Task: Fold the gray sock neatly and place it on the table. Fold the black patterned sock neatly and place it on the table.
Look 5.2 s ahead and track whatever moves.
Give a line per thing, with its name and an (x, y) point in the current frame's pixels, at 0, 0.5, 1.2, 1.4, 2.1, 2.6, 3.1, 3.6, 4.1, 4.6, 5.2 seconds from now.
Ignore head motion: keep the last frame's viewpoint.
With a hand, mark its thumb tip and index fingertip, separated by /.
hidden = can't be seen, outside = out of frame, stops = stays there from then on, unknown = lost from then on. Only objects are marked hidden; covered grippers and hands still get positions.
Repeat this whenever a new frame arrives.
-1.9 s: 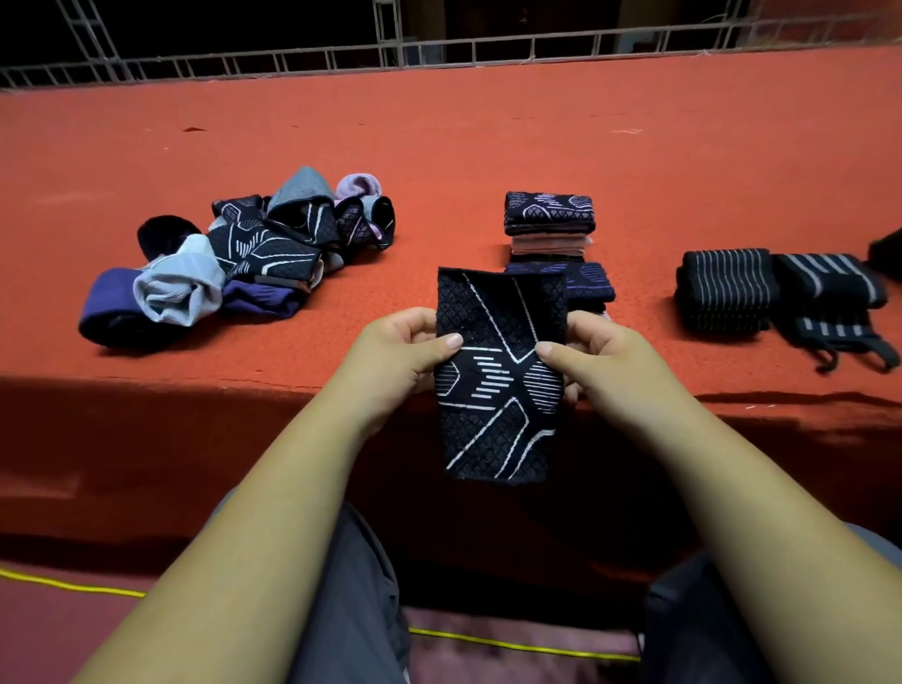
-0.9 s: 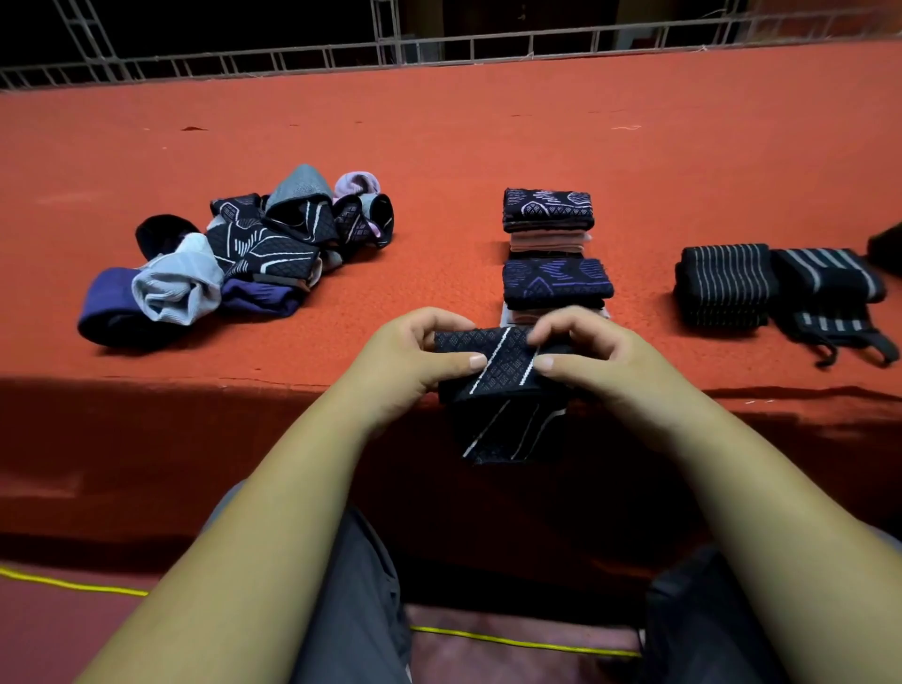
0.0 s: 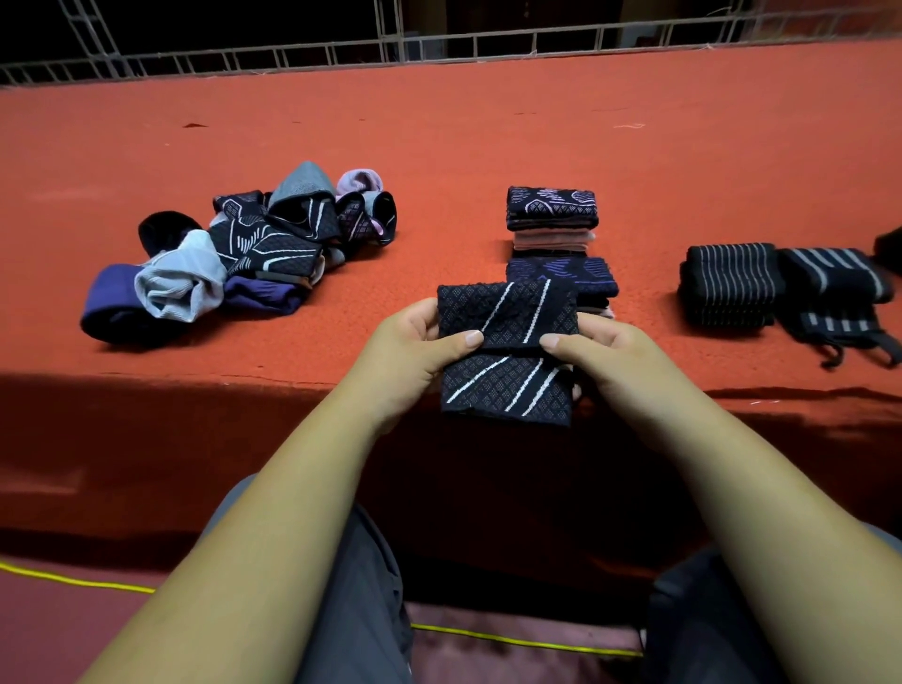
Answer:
black patterned sock: (507, 351) (512, 335) (507, 330) (510, 329) (555, 267) stops
black patterned sock: (264, 247) (264, 247) (264, 247) (264, 247) (264, 247) (264, 247) (264, 247) (264, 247) (264, 247) (258, 239) (321, 261)
left hand: (476, 345)/(477, 315) (470, 345)/(480, 333) (461, 331)/(470, 317) (466, 327)/(462, 313) (498, 294)/(503, 256) (528, 279)/(523, 255) (510, 297)/(511, 250) (375, 312)/(380, 294) (307, 317)/(302, 288) (304, 295)/(307, 258) (335, 309)/(359, 285)
right hand: (546, 341)/(535, 344) (553, 340)/(536, 307) (569, 306)/(534, 307) (552, 342)/(562, 291) (609, 279)/(610, 249) (607, 266)/(603, 257) (621, 275)/(621, 253) (499, 329)/(490, 321) (437, 335)/(427, 333) stops

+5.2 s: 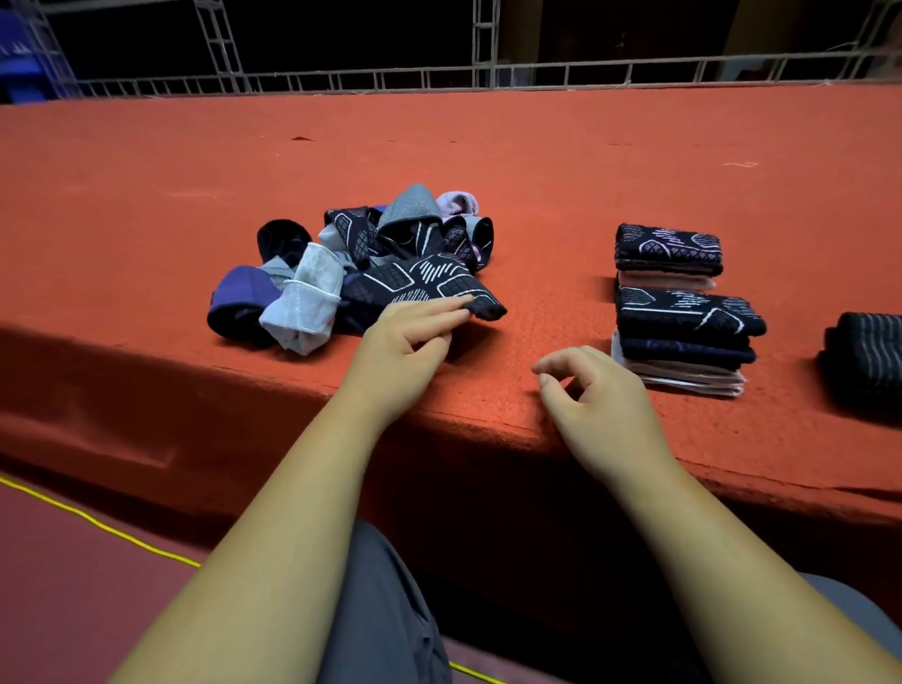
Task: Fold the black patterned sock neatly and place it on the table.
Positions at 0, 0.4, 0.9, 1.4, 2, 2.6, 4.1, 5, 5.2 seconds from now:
black patterned sock: (430, 285) (480, 333) (538, 344) (575, 404) (573, 401) (580, 427) (573, 387) (591, 382) (580, 377)
left hand: (441, 335)/(469, 314) (496, 345)/(513, 335) (504, 359)/(483, 318) (534, 360)/(543, 344) (523, 372)/(540, 354) (529, 361)/(546, 352) (521, 384)/(538, 333) (548, 379)/(552, 353) (546, 378)/(560, 362)
right hand: (546, 380)/(536, 373) (539, 372)/(555, 316) (592, 344)/(578, 337) (623, 369)/(633, 399) (629, 382)/(608, 361) (616, 395)/(617, 382) (631, 398)/(608, 357) (633, 393)/(639, 328) (626, 382)/(644, 322)

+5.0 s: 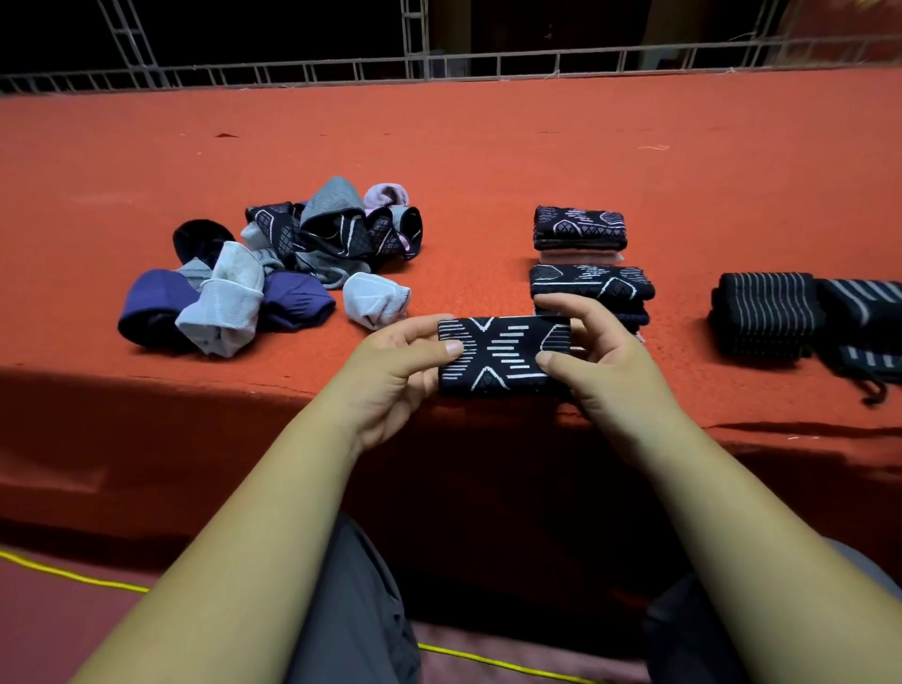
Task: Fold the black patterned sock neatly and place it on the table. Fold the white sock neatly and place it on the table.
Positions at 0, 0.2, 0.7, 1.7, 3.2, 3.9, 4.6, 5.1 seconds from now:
black patterned sock: (503, 354) (493, 350) (446, 321) (451, 259) (462, 264) stops
white sock: (376, 300) (376, 300) (376, 300) (389, 295) (520, 416) (533, 451) (522, 334) (529, 369)
left hand: (463, 355)/(469, 331) (461, 354)/(476, 338) (412, 311)/(409, 300) (396, 268)/(385, 260) (510, 431)/(512, 380) (503, 435)/(513, 411) (370, 318)/(372, 316) (445, 317)/(441, 336)
right hand: (540, 360)/(539, 300) (534, 351)/(546, 294) (490, 338)/(490, 316) (488, 257)/(495, 253) (559, 420)/(534, 413) (557, 409)/(546, 424) (680, 341)/(684, 347) (624, 359)/(632, 353)

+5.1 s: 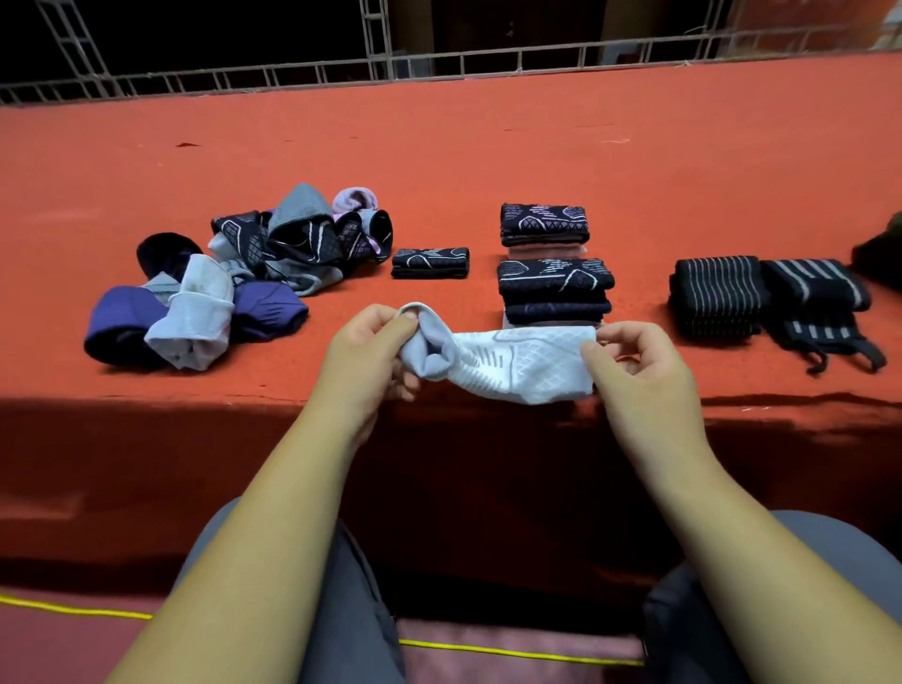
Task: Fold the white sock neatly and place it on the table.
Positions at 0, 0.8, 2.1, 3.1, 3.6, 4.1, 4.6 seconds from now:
white sock: (496, 361) (474, 410) (474, 451) (479, 432) (485, 403) (493, 402) (497, 396)
left hand: (415, 317)/(411, 335) (450, 344)/(453, 332) (457, 370)/(457, 377) (456, 367)/(463, 336) (462, 359)/(468, 346) (460, 361)/(468, 345) (458, 371)/(463, 342)
right hand: (587, 347)/(593, 340) (490, 393)/(476, 393) (483, 410)/(474, 398) (507, 383)/(514, 358) (531, 355)/(525, 360) (531, 358)/(523, 365) (528, 367)/(522, 366)

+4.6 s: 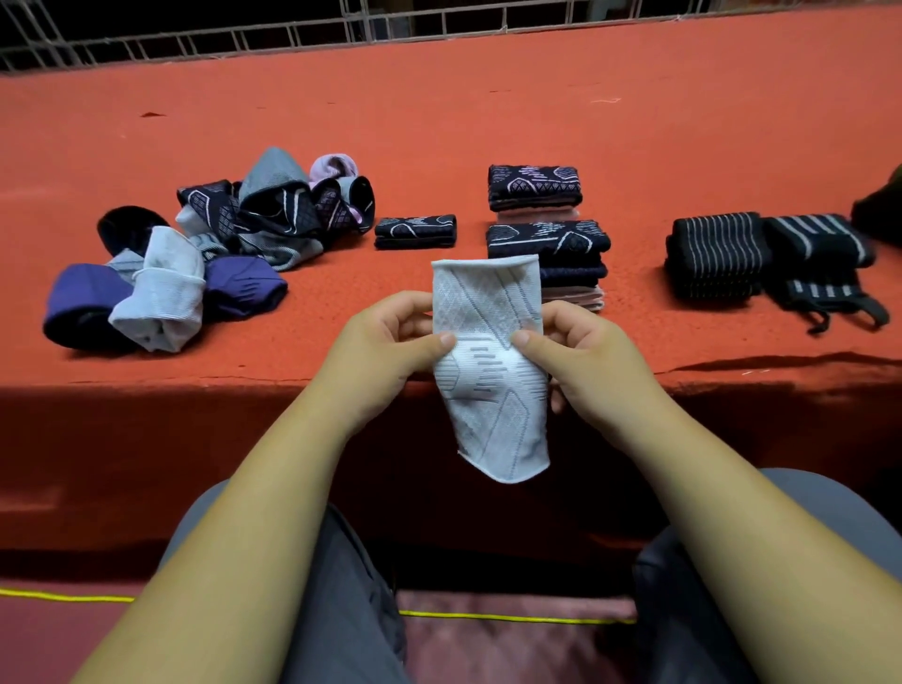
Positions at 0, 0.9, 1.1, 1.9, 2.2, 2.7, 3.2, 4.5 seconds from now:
white sock: (490, 367) (501, 397) (488, 381) (486, 354) (493, 347) (502, 354) (481, 334) (411, 195)
left hand: (449, 342)/(453, 311) (474, 364)/(465, 319) (460, 352)/(456, 298) (462, 344)/(464, 316) (455, 340)/(461, 321) (453, 311)/(483, 340) (446, 339)/(446, 317) (346, 243)/(343, 205)
right hand: (522, 336)/(515, 335) (529, 365)/(523, 351) (519, 353)/(516, 304) (519, 344)/(502, 329) (535, 337)/(509, 306) (540, 347)/(523, 334) (513, 339)/(509, 328) (429, 202)/(428, 184)

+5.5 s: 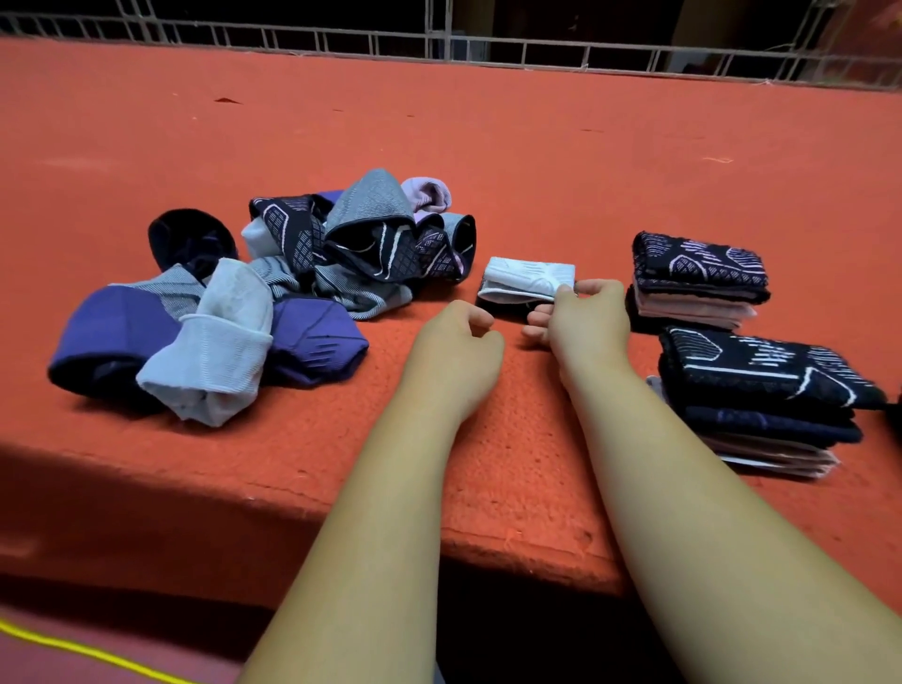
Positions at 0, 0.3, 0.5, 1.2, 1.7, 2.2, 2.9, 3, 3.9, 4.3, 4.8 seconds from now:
white sock: (213, 347) (213, 347) (213, 347) (227, 333) (460, 448) (729, 545) (829, 623) (811, 620) (675, 490) (647, 616) (693, 681)
left hand: (490, 331)/(492, 318) (487, 334)/(491, 321) (470, 338)/(483, 328) (226, 418)/(194, 337) (407, 513)/(437, 475) (629, 563)/(636, 473) (777, 568)/(780, 562) (739, 525)/(743, 542) (454, 393)/(462, 386) (571, 451)/(592, 443) (689, 522)/(705, 498)
right hand: (572, 295)/(576, 287) (532, 305)/(526, 295) (513, 316)/(509, 312) (497, 480)/(488, 489) (561, 540)/(561, 468) (813, 599)/(827, 613) outside (892, 650)/outside outside outside/(834, 678) (772, 666)/(774, 621)

